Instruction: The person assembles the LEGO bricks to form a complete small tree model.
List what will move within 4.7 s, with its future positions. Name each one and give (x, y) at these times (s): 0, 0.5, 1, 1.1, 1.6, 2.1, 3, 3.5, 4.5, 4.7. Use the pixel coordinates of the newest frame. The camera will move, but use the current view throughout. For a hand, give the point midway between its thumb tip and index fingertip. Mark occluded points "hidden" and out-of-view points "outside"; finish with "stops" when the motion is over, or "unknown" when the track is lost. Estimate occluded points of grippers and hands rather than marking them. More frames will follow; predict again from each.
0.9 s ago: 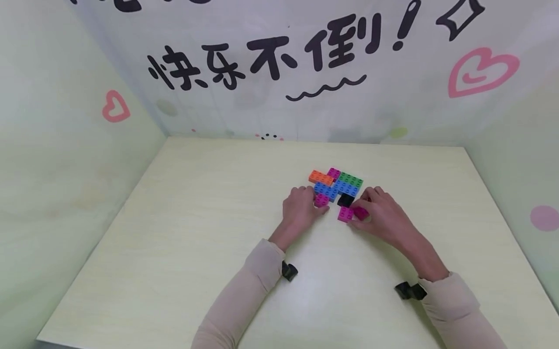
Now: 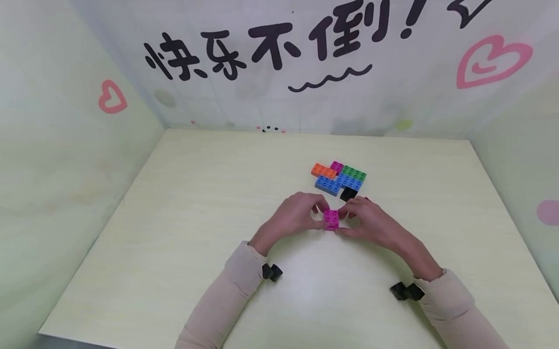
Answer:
magenta square brick: (366, 199) (366, 199) (366, 199) (366, 199) (366, 202) (366, 204) (336, 214) stops
right hand: (340, 227) (339, 227) (341, 226) (343, 225) (345, 225) (362, 208) (344, 222) (341, 219) stops

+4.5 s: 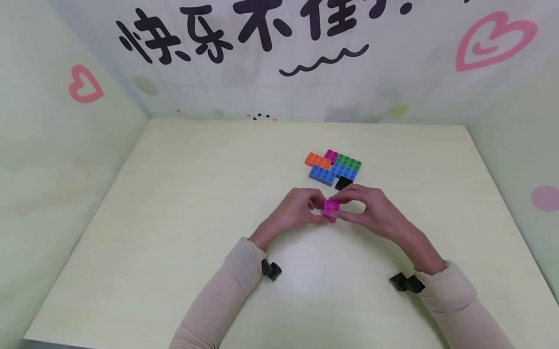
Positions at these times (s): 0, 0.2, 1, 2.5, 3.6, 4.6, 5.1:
blue rectangular brick: (322, 175) (322, 175) (327, 176) (324, 203) stops
left hand: (329, 215) (330, 215) (325, 176) (331, 209) (335, 207) (333, 209) (333, 211)
right hand: (336, 212) (335, 213) (336, 217) (337, 218) (336, 218) (352, 190) (359, 165)

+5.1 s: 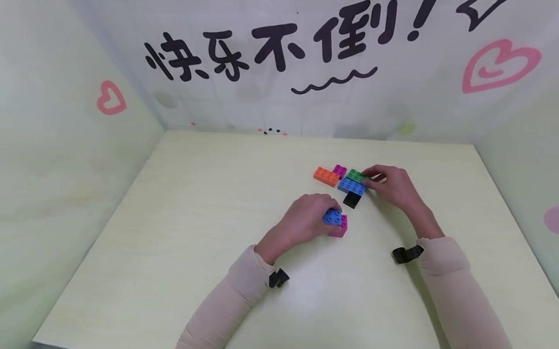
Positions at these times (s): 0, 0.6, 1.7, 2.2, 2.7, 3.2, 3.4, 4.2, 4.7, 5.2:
green rectangular brick: (357, 177) (386, 192) (358, 219) (358, 217) (358, 217) (358, 218) (357, 217) (360, 219) stops
orange rectangular brick: (327, 176) (327, 176) (327, 176) (327, 176) (327, 176) (327, 176) (327, 176) (329, 177) (332, 188) (338, 212)
left hand: (341, 223) (341, 224) (339, 225) (341, 227) (340, 225) (342, 227) (339, 213) (329, 175) (333, 191) (338, 218)
right hand: (367, 179) (387, 191) (358, 224) (351, 221) (351, 221) (348, 224) stops

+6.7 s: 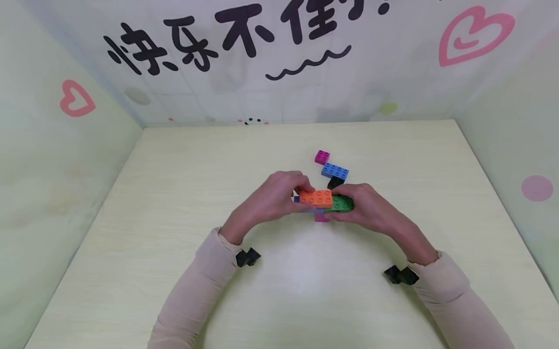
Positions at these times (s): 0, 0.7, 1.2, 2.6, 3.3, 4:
black square brick: (335, 182) (335, 182) (335, 182) (334, 187) (347, 193) (343, 200)
left hand: (315, 204) (318, 206) (318, 206) (323, 213) stops
right hand: (330, 212) (330, 212) (333, 206) (338, 193) (353, 196) (347, 206)

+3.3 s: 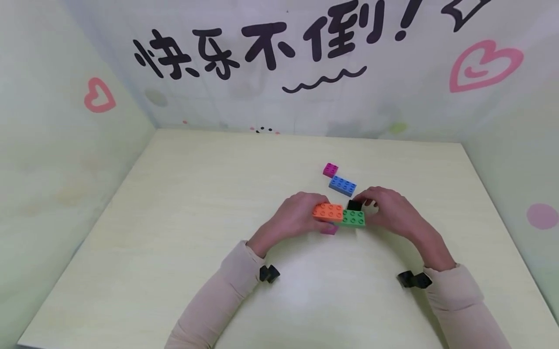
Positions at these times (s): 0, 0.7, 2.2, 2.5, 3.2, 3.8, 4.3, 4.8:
right hand: (361, 208) (357, 218) (352, 217) (352, 217) (344, 222) (343, 223) (352, 185) (348, 191)

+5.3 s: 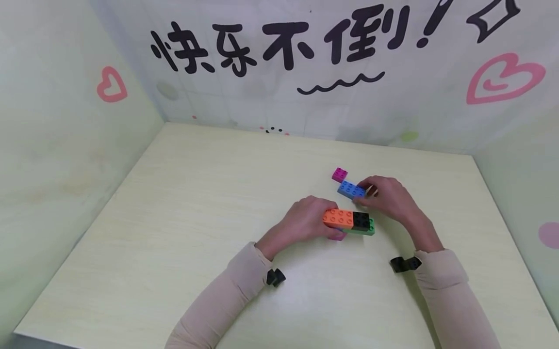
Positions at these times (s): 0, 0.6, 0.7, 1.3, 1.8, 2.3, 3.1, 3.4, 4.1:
magenta square brick: (336, 238) (337, 237) (338, 238) (337, 237) (337, 236) (338, 235) (341, 232) (341, 233) (348, 234)
green rectangular brick: (364, 231) (365, 230) (364, 230) (360, 231) (360, 230) (361, 228) (365, 227) (365, 228) (378, 222)
black square brick: (362, 220) (362, 222) (362, 224) (369, 218) (368, 217) (368, 215) (370, 212) (369, 214) (374, 217)
blue rectangular brick: (352, 191) (358, 204) (355, 210) (348, 214) stops
left hand: (342, 231) (345, 228) (346, 227) (344, 228) (344, 223) (345, 219) (346, 215) stops
right hand: (361, 195) (373, 209) (369, 215) (360, 221) (360, 221) (359, 220) (368, 216) (368, 218) (358, 222)

